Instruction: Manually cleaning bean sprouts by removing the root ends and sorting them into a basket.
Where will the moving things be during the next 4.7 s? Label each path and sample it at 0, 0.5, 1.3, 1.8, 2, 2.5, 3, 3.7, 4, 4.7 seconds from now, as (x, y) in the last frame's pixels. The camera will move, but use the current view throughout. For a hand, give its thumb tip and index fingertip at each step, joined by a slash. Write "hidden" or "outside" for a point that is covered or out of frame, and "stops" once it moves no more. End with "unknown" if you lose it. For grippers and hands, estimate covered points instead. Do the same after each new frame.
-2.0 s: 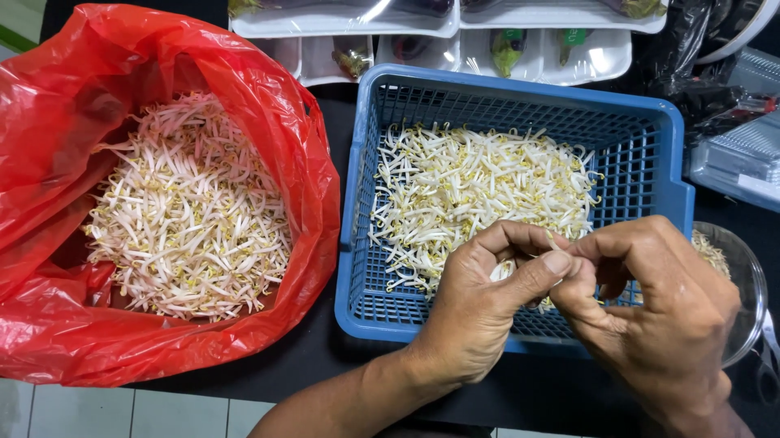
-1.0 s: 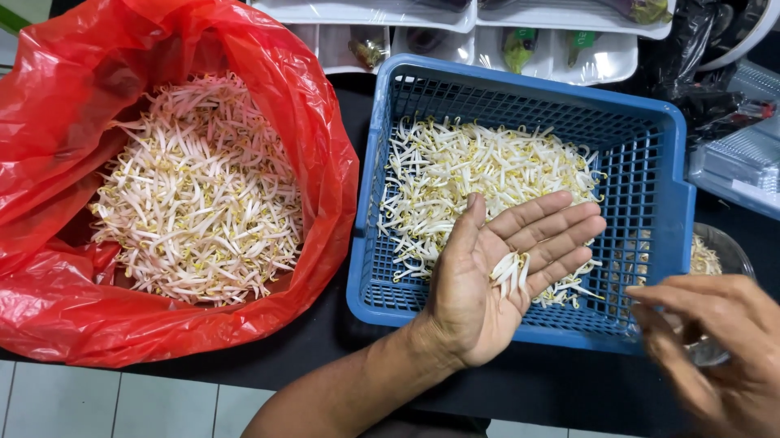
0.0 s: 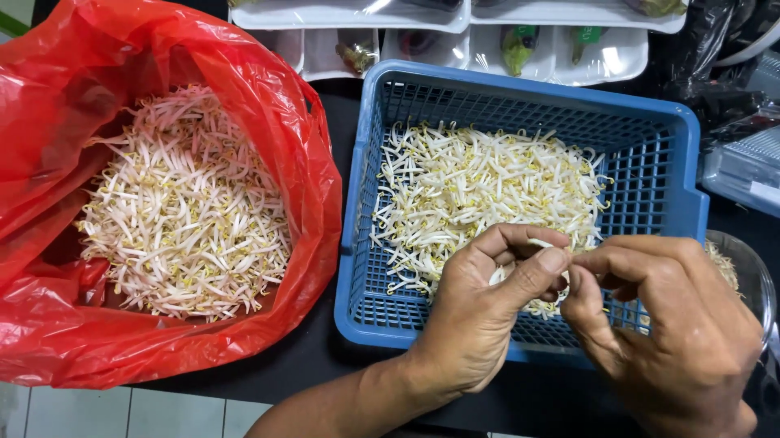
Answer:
first small handful of bean sprouts: (500, 275) (503, 279) (509, 285) (512, 301) (508, 299) (509, 288) (510, 275) (505, 289) (510, 287) (520, 300)
single white bean sprout: (542, 243) (559, 254) hidden hidden hidden hidden hidden hidden hidden hidden
single white bean sprout: hidden hidden hidden hidden hidden (576, 257) (563, 249) (525, 237) hidden hidden
left hand: (557, 256)/(561, 245) (575, 267)/(574, 252) (471, 203)/(586, 217) (468, 204)/(588, 209) (464, 202)/(573, 203) (559, 262)/(571, 246) (571, 265)/(571, 247) (477, 211)/(566, 230) (464, 201)/(574, 204) (483, 207)/(602, 221)
right hand: (575, 263)/(589, 262) (576, 251)/(593, 256) (738, 315)/(737, 305) (533, 289)/(527, 266) (520, 284)/(525, 277) (590, 251)/(604, 246) (585, 248)/(601, 258) (734, 296)/(739, 271) (550, 311)/(544, 295) (556, 309)/(537, 285)

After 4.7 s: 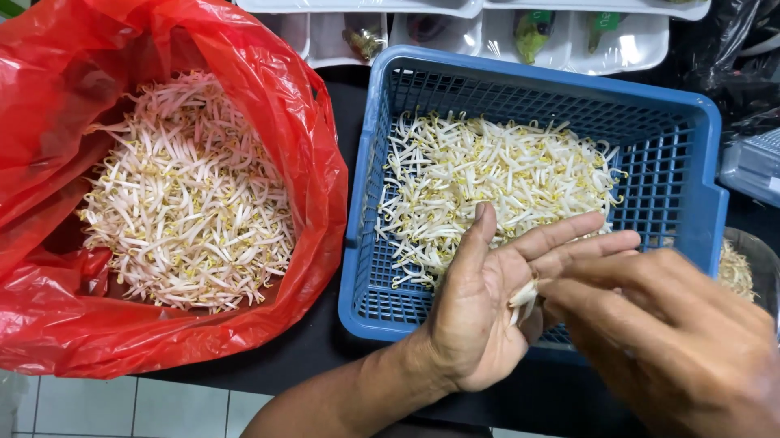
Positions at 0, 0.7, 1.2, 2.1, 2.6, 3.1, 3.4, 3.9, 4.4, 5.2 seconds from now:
first small handful of bean sprouts: (524, 299) (505, 293) (508, 292) (514, 290) hidden hidden hidden hidden hidden (503, 289)
single white bean sprout: hidden (529, 290) (546, 233) hidden hidden hidden hidden hidden hidden hidden
single white bean sprout: hidden hidden hidden hidden hidden (548, 242) (551, 239) (585, 265) (570, 257) hidden
left hand: (487, 204)/(610, 219) (518, 235)/(572, 229) (547, 248)/(549, 232) (466, 202)/(586, 213) (452, 199)/(573, 201) (551, 261)/(562, 236) (522, 231)/(557, 230) (585, 281)/(599, 285) (571, 264)/(580, 255) (497, 214)/(546, 241)
right hand: (560, 309)/(542, 285) (554, 292)/(546, 283) (566, 239)/(577, 230) unknown

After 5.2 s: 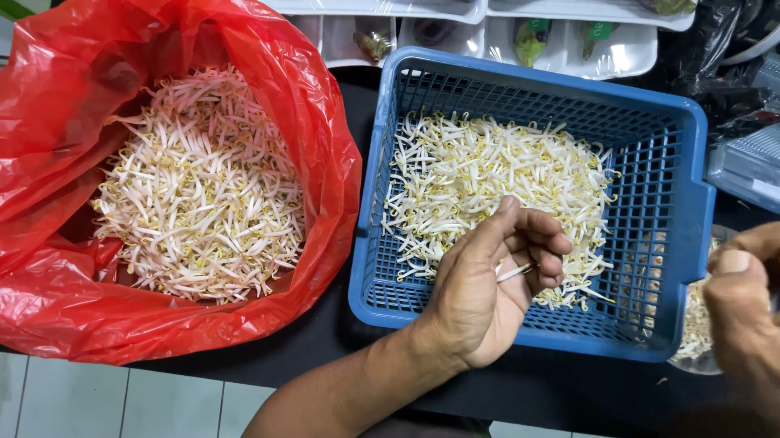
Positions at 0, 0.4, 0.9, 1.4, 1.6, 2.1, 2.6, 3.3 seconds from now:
single white bean sprout: hidden hidden hidden (578, 236) (565, 225) hidden hidden hidden
single white bean sprout: hidden hidden (510, 251) (510, 247) (509, 246) (509, 242) (545, 260) (577, 237)
left hand: (506, 201)/(553, 226) (458, 190)/(581, 190) (458, 185)/(577, 188) (561, 252)/(583, 224) (569, 243)/(574, 227) (492, 195)/(569, 213) (508, 197)/(624, 219) (587, 249)/(599, 242)
right hand: (703, 274)/(694, 290) (706, 303)/(700, 285) (538, 296)/(539, 277) (591, 255)/(617, 243) (593, 230)/(605, 230) (701, 255)/(699, 262) (644, 297)/(648, 263) (606, 245)/(621, 247)

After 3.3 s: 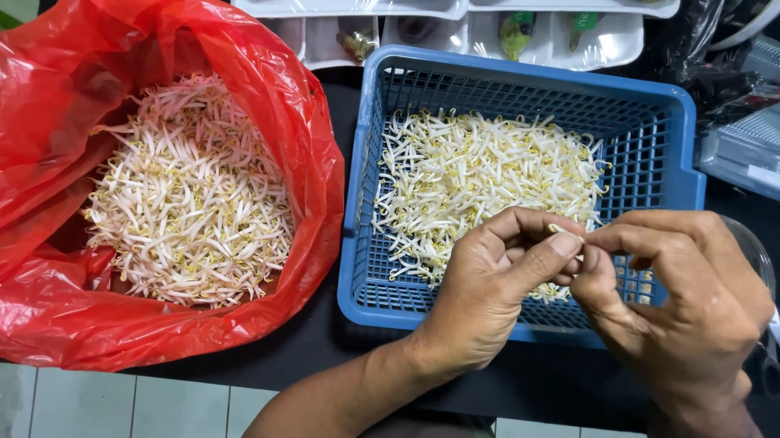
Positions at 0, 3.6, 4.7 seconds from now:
second small handful of bean sprouts: hidden (218, 187) (188, 202)
left hand: (570, 243)/(583, 236) (180, 151)/(172, 116) (134, 170)/(122, 124)
right hand: (591, 238)/(606, 240) (647, 235)/(655, 203) (613, 242)/(621, 210)

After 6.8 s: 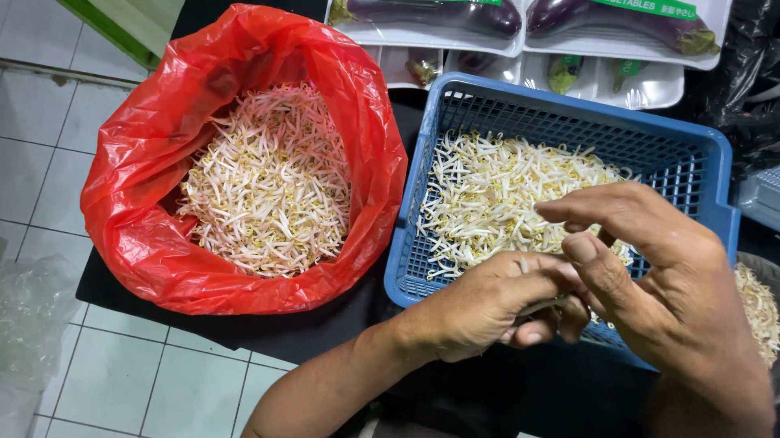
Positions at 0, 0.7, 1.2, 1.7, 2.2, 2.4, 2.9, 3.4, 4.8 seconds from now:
second small handful of bean sprouts: (536, 304) (520, 284) (512, 231) (541, 264) (544, 265) (543, 270) (525, 277) (528, 269) (532, 263)
single white bean sprout: hidden (572, 253) (567, 214) hidden hidden hidden hidden hidden hidden
left hand: (576, 273)/(591, 306) (531, 208)/(580, 257) (570, 224)/(569, 212) (576, 208)/(583, 222) (530, 184)/(620, 209) (529, 185)/(622, 213) (524, 192)/(612, 218) (547, 219)/(589, 226) (548, 198)/(585, 231)
right hand: (568, 238)/(543, 220) (602, 243)/(586, 235) (589, 211)/(595, 211) (672, 226)/(665, 225) (770, 317)/(765, 303) (661, 312)/(663, 269) (549, 278)/(534, 257) (600, 264)/(596, 236) (643, 237)/(641, 239)

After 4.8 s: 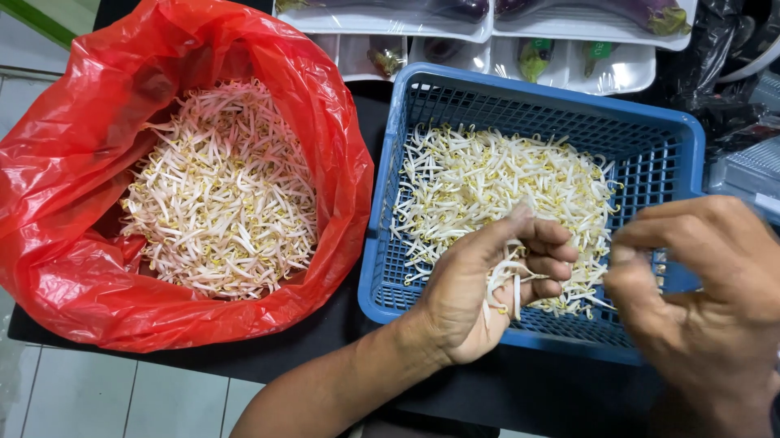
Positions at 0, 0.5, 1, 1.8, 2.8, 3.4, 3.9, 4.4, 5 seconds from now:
second small handful of bean sprouts: (508, 275) (505, 273) (495, 280) (481, 245) (506, 285) (499, 289) (491, 252) (491, 257) (491, 275)
left hand: (523, 205)/(562, 238) (480, 196)/(571, 207) (487, 205)/(564, 220) (528, 235)/(524, 229) (472, 201)/(578, 221) (479, 205)/(561, 221) (542, 247)/(542, 226) (551, 251)/(547, 233) (466, 198)/(552, 226)
right hand: (621, 242)/(619, 245) (717, 313)/(725, 281) (520, 313)/(497, 304) (553, 235)/(567, 224) unknown

